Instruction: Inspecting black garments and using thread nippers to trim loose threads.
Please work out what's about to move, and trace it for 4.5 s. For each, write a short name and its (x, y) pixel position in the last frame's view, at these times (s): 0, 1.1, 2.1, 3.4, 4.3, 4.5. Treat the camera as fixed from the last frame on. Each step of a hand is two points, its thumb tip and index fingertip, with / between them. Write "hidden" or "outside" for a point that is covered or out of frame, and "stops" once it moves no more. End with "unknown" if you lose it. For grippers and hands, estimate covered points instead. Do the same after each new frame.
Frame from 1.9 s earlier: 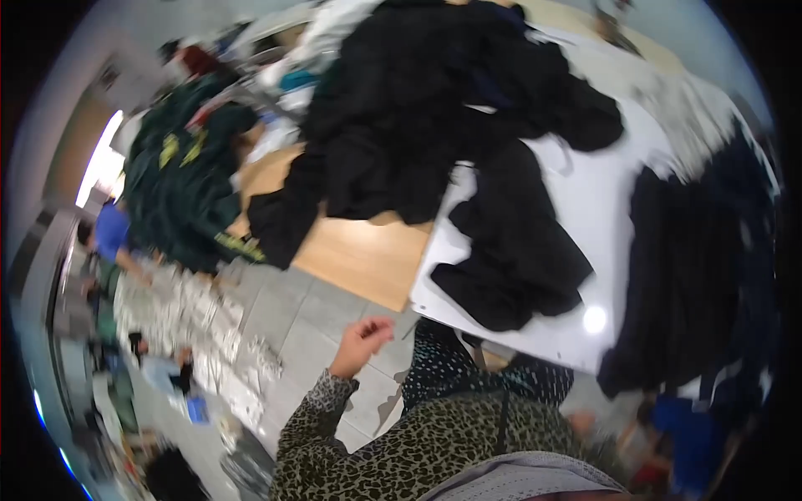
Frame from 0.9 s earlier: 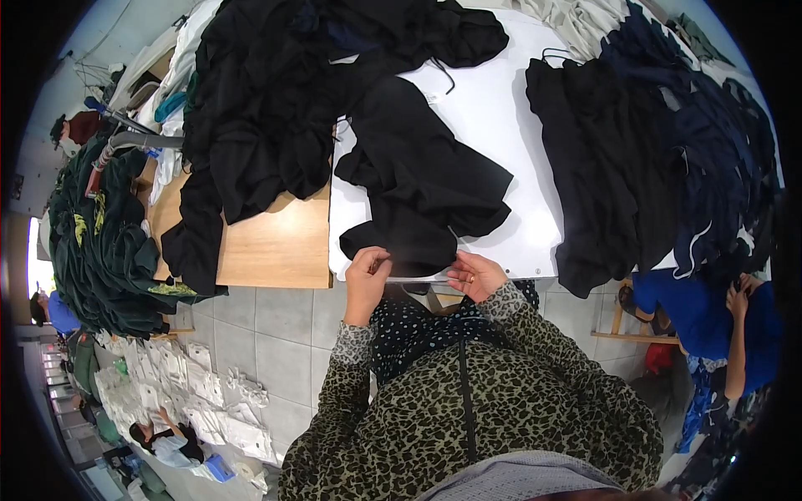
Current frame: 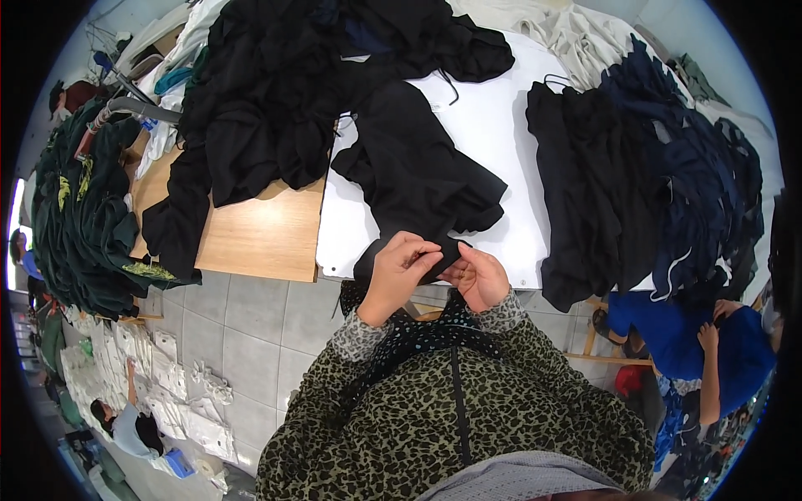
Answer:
metal thread nippers: hidden (367, 241) (333, 265) (435, 241) (396, 220) (386, 214)
left hand: (435, 257)/(435, 245) (383, 248)/(384, 242) (340, 248)/(348, 244) (442, 249)/(435, 225) (474, 240)/(469, 237) (398, 198)/(399, 200)
right hand: (466, 242)/(445, 247) (444, 269)/(457, 247) (495, 242)/(488, 227) (499, 218)/(492, 219) (532, 234)/(519, 231) (522, 221)/(514, 198)

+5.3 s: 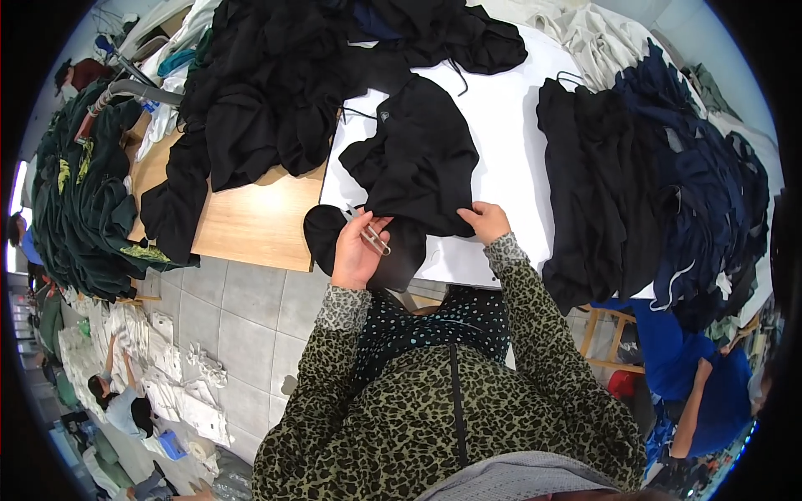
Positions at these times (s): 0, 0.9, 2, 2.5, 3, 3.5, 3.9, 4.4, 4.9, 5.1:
black drawstring shorts: (409, 169) (413, 182) (440, 205) (466, 228) (452, 197) (447, 240) stops
metal thread nippers: (375, 239) (355, 242) hidden hidden (294, 240) (300, 270) (293, 267) (281, 256) (288, 251) (288, 253)
left hand: (369, 212)/(371, 211) (346, 218)/(357, 213) (416, 176)/(412, 140) (413, 256)/(404, 228) (298, 228)/(298, 212) (313, 266)/(306, 252) (308, 257)/(300, 256) (283, 235)/(285, 234) (291, 228)/(293, 231) (292, 229)/(294, 232)
right hand: (459, 210)/(467, 211) (524, 210)/(510, 204) (496, 223)/(504, 197) (529, 160)/(538, 148) (598, 155)/(613, 138) (530, 285)/(543, 255) (534, 244)/(527, 249) (558, 242)/(552, 239) (552, 241)/(545, 240) (550, 242)/(544, 240)

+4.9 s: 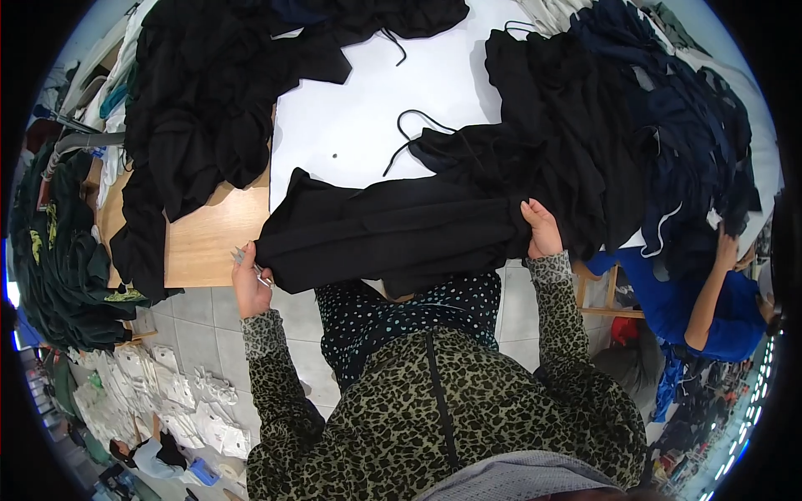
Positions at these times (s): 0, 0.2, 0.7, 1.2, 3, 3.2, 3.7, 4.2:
black drawstring shorts: (407, 225) (406, 224) (399, 228) (401, 230) (437, 201) (435, 201) (412, 225) (407, 233)
metal thread nippers: (252, 266) (252, 268) (249, 256) (256, 263) (362, 257) (353, 263) (244, 286) (200, 274)
left hand: (249, 242)/(252, 244) (251, 243)/(253, 245) (260, 241)/(264, 243) (265, 246)/(268, 249) (370, 233)/(360, 236) (364, 237)/(352, 238) (259, 275)/(259, 273) (199, 253)/(198, 243)
right hand: (524, 202)/(516, 202) (522, 203)/(515, 201) (529, 201)/(523, 202) (530, 201)/(523, 202) (388, 234)/(388, 226) (388, 249)/(388, 239) (525, 210)/(525, 211) (556, 200)/(539, 192)

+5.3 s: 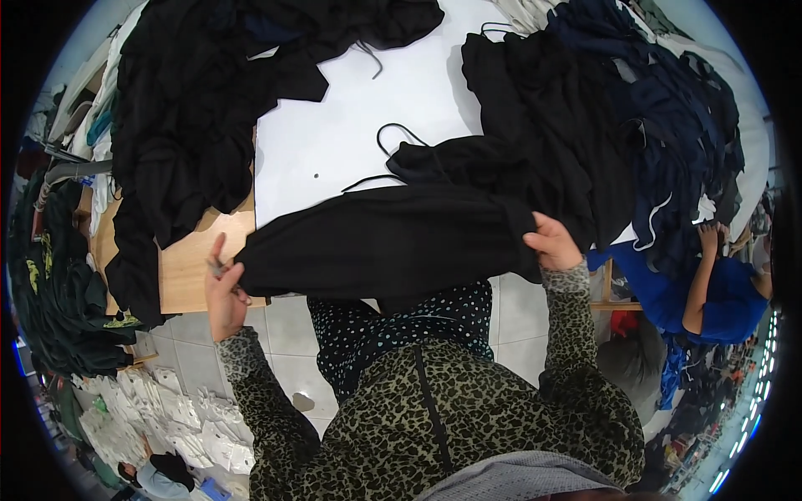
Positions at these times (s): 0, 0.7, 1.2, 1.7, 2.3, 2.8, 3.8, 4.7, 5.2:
black drawstring shorts: (395, 238) (369, 231) (368, 232) (384, 232) (359, 220) (376, 240) (372, 235) stops
metal thread nippers: (223, 273) (228, 263) (257, 281) (258, 272) (307, 262) (364, 250) (369, 256) (361, 258) (362, 256)
left hand: (238, 265)/(222, 235) (249, 256)/(237, 245) (279, 280)/(261, 256) (271, 272)/(258, 251) (412, 246)/(415, 226) (393, 260)/(387, 229) (399, 259)/(391, 236) (391, 259)/(383, 251) (392, 259)/(384, 249)
right hand: (525, 238)/(511, 218) (492, 189)/(484, 173) (477, 191)/(476, 184) (509, 179)/(501, 169) (465, 261)/(437, 215) (465, 255)/(453, 243) (455, 256)/(448, 244) (457, 259)/(444, 246) (440, 260)/(436, 249)

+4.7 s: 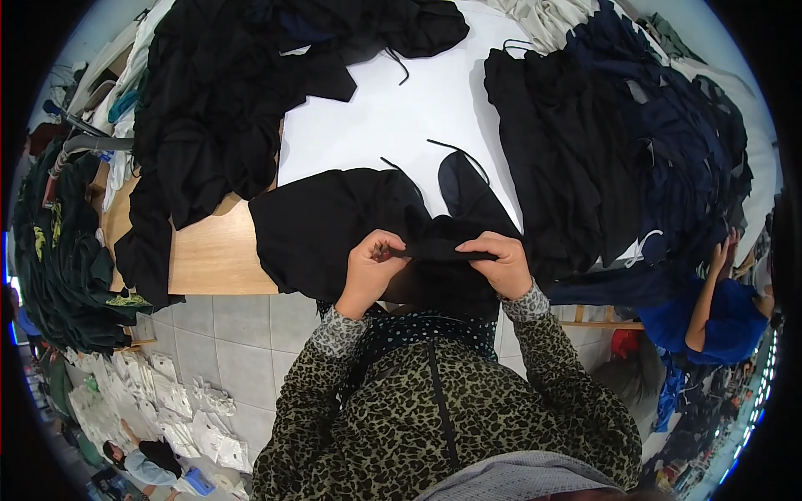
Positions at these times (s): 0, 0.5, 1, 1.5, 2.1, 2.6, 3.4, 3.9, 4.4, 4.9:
metal thread nippers: (380, 253) (380, 251) (380, 255) (375, 248) (374, 243) (400, 254) (354, 236) (350, 248) (324, 230) (338, 234)
left hand: (408, 256)/(401, 248) (409, 257)/(403, 247) (406, 260)/(402, 240) (409, 254)/(406, 241) (403, 257)/(397, 234) (421, 262)/(420, 235) (386, 246)/(379, 224) (367, 242)/(378, 214) (345, 227)/(345, 207) (371, 246)/(364, 227)
right hand: (473, 261)/(461, 247) (457, 260)/(453, 250) (445, 249)/(442, 244) (452, 276)/(447, 254) (461, 250)/(453, 250) (442, 273)/(441, 240) (459, 247)/(451, 229) (440, 260)/(433, 219) (462, 240)/(457, 203) (487, 225)/(480, 227)

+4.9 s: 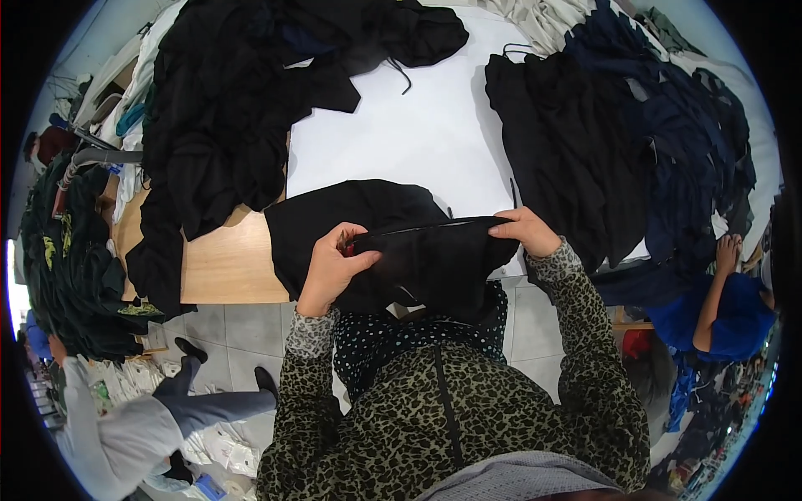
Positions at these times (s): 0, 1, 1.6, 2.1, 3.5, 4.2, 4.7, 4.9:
black drawstring shorts: (399, 250) (389, 247) (426, 260) (428, 262) (433, 255) (425, 256) stops
metal thread nippers: (346, 243) (344, 246) (362, 239) (375, 239) (371, 242) (361, 244) (354, 247) (355, 251)
left hand: (379, 254)/(371, 236) (379, 244)/(375, 227) (388, 246)/(380, 234) (397, 253)/(389, 232) (400, 239)/(397, 229) (390, 232)/(388, 227) (383, 249)/(374, 240) (382, 251)/(374, 245)
right hand: (491, 230)/(484, 233) (438, 251)/(426, 226) (494, 232)/(491, 218) (432, 224)/(431, 204) (652, 407)/(688, 360) (588, 302)/(595, 238) (469, 230)/(470, 205) (463, 240)/(458, 224)

